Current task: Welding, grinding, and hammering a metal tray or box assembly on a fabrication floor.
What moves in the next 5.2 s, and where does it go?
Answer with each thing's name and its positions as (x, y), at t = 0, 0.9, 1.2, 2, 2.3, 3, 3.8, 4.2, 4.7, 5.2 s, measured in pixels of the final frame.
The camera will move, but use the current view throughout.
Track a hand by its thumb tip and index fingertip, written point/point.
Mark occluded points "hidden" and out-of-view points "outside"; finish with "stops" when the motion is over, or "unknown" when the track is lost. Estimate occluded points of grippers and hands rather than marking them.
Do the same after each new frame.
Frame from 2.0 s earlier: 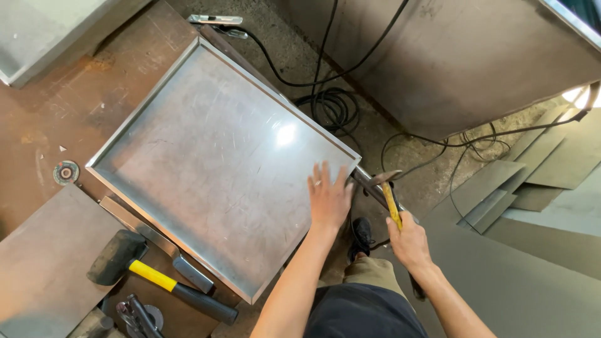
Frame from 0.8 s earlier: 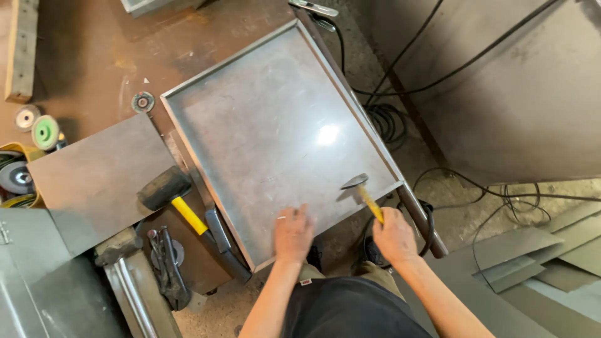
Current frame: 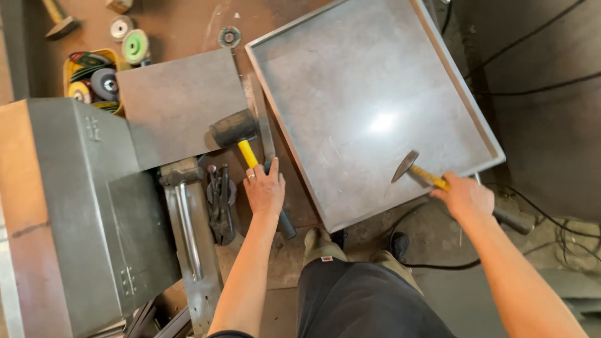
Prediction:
shallow steel tray: (374, 108) (385, 115) (389, 102) (376, 91) (384, 96) (377, 99) (363, 95) (342, 99) stops
small yellow-handled hammer: (434, 180) (386, 143) stops
black welding electrode holder with rod: (506, 242) (506, 242) (506, 242) (516, 239) (519, 242) (513, 238) (473, 224) (508, 232) stops
left hand: (281, 176)/(275, 159) (375, 229)/(373, 220) (406, 228)/(402, 218) (446, 209)/(431, 199) (463, 217)/(475, 184) (456, 217)/(465, 204) (425, 205)/(436, 180) (405, 197)/(408, 181) (429, 222)/(425, 213) outside
right hand: (428, 193)/(446, 186) (457, 204)/(454, 199) (494, 263)/(491, 260) (500, 233)/(493, 236) (497, 228)/(489, 231) (492, 228)/(484, 234) (463, 231)/(462, 238) outside unknown

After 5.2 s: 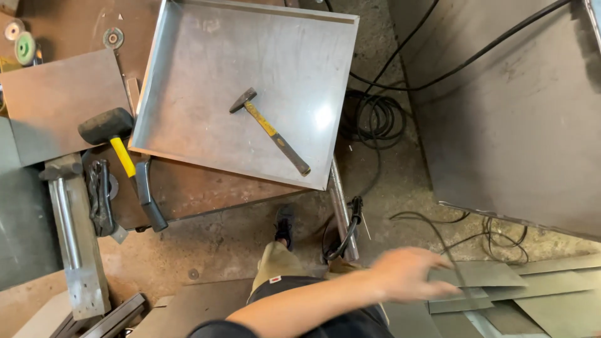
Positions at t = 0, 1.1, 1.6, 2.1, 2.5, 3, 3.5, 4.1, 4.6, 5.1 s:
left hand: (451, 293)/(444, 262) (395, 236)/(393, 234) (387, 226)/(383, 229) (385, 226)/(383, 228) (385, 225)/(382, 226) (385, 224)/(383, 226) (383, 224)/(382, 226) (384, 225)/(381, 225) (383, 225)/(381, 226) (387, 230)/(382, 226)
right hand: (547, 300)/(570, 287) (383, 270)/(412, 256) (379, 262)/(406, 243) (380, 263)/(405, 246) (381, 262)/(406, 244) (381, 261)/(405, 243) (379, 261)/(404, 244) (378, 260)/(404, 243) (376, 260)/(401, 241) (382, 262)/(407, 247)

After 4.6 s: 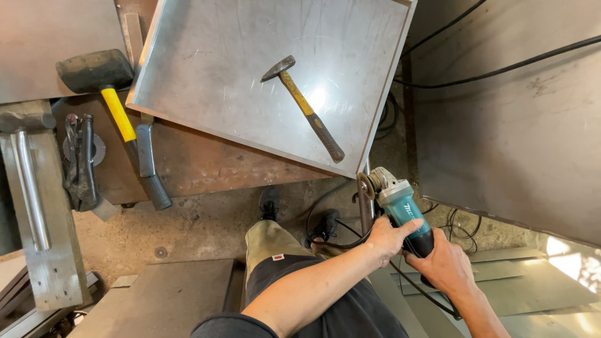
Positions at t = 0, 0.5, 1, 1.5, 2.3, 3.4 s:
teal angle grinder: (405, 212) (414, 214) (412, 225) (410, 220) (405, 218) (439, 265)
left hand: (419, 222)/(407, 221) (430, 228)/(414, 222) (430, 224)/(418, 220) (419, 218)/(410, 223) (413, 216)/(405, 221) (466, 288)/(448, 271)
right hand: (405, 255)/(429, 239) (414, 258)/(437, 245) (416, 261)/(420, 260) (415, 262)/(436, 246) (409, 260)/(432, 241) (419, 319)/(424, 296)

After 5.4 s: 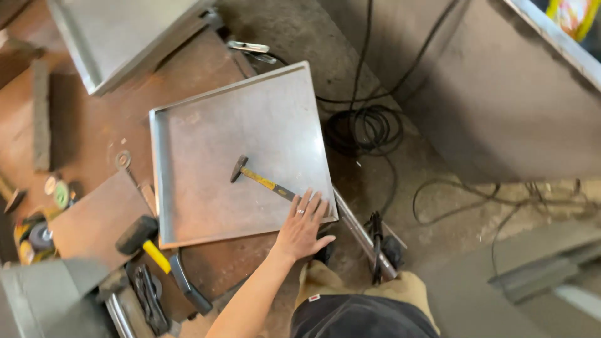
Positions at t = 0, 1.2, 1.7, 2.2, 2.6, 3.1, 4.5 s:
shallow steel tray: (242, 158) (244, 161) (238, 166) (213, 188) stops
small yellow-handled hammer: (270, 186) (270, 186) (270, 186) (270, 186) (270, 186) (266, 197) (200, 213)
locking pliers: (150, 299) (150, 299) (150, 299) (121, 296) (133, 299) (176, 244) (247, 230)
black welding electrode holder with rod: (376, 233) (389, 226) (385, 237) (396, 231) (392, 226) (363, 259) (363, 259)
left hand: (333, 237)/(323, 201) (333, 227)/(340, 203) (266, 234)/(261, 221) (153, 292)/(136, 294) (158, 308)/(137, 311) (202, 263)/(189, 242) (246, 207)/(260, 213)
right hand: (559, 244)/(562, 244) (384, 230)/(392, 230) (392, 232)/(403, 240) (398, 224)/(407, 231) (390, 218)/(401, 228) (304, 236)/(312, 220) (284, 235)/(273, 221)

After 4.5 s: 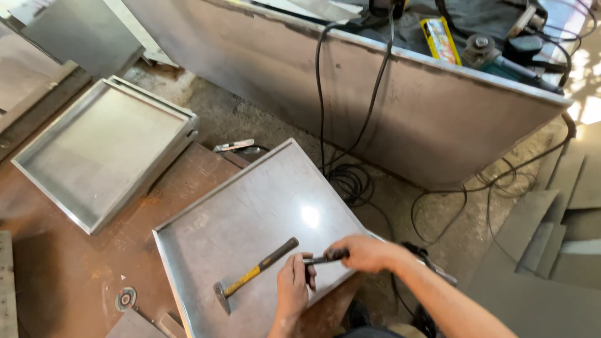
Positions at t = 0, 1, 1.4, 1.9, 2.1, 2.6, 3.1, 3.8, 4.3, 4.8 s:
locking pliers: (321, 259) (338, 243) (339, 250) (342, 267) (333, 280) (357, 255) (385, 246) (393, 248) stops
black welding electrode holder with rod: (418, 253) (418, 253) (418, 253) (418, 253) (418, 253) (418, 253) (418, 252) outside outside outside
left hand: (298, 255)/(312, 256) (322, 243)/(330, 247) (313, 252)/(317, 258) (332, 243)/(322, 281) (346, 251)/(330, 282) (333, 278)/(327, 278) (349, 271)/(344, 270) stops
right hand: (345, 261)/(327, 256) (355, 245)/(341, 245) (359, 243)/(344, 242) (355, 260)/(347, 262) (355, 266)/(344, 267) (376, 254)/(378, 235) (410, 247)/(417, 258) outside outside outside

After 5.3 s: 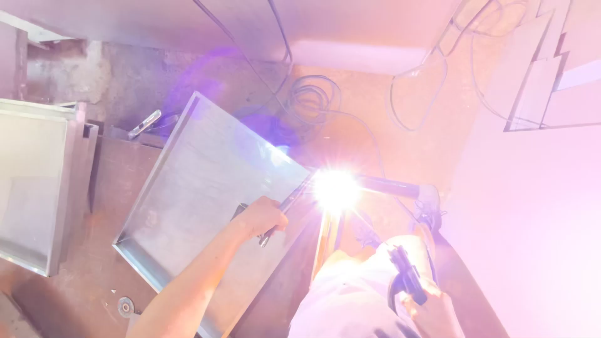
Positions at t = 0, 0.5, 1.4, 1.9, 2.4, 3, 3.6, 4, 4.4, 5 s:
locking pliers: (291, 200) (293, 200) (291, 202) (292, 200) (290, 200) (289, 203) (291, 202) (289, 203) (281, 204) (258, 241)
black welding electrode holder with rod: (406, 274) (413, 282) (409, 286) (412, 285) (413, 286) (412, 289) (415, 226) (369, 164) (354, 166) (320, 176)
left hand: (282, 226)/(278, 226) (282, 225)/(279, 225) (281, 226)/(278, 222) (279, 226)/(275, 225) (279, 225)/(277, 225) (280, 228)/(278, 227) (280, 227)/(277, 227) (282, 228)/(280, 228) (282, 238)/(278, 227) (268, 268)/(249, 263)
right hand: (404, 295)/(411, 285) (411, 304)/(413, 294) (408, 305)/(412, 284) (409, 305)/(416, 286) (412, 306)/(416, 285) (411, 306)/(418, 280) (403, 244)/(408, 248) (367, 151)/(367, 154) (358, 157)/(358, 160) (258, 200)/(255, 188)

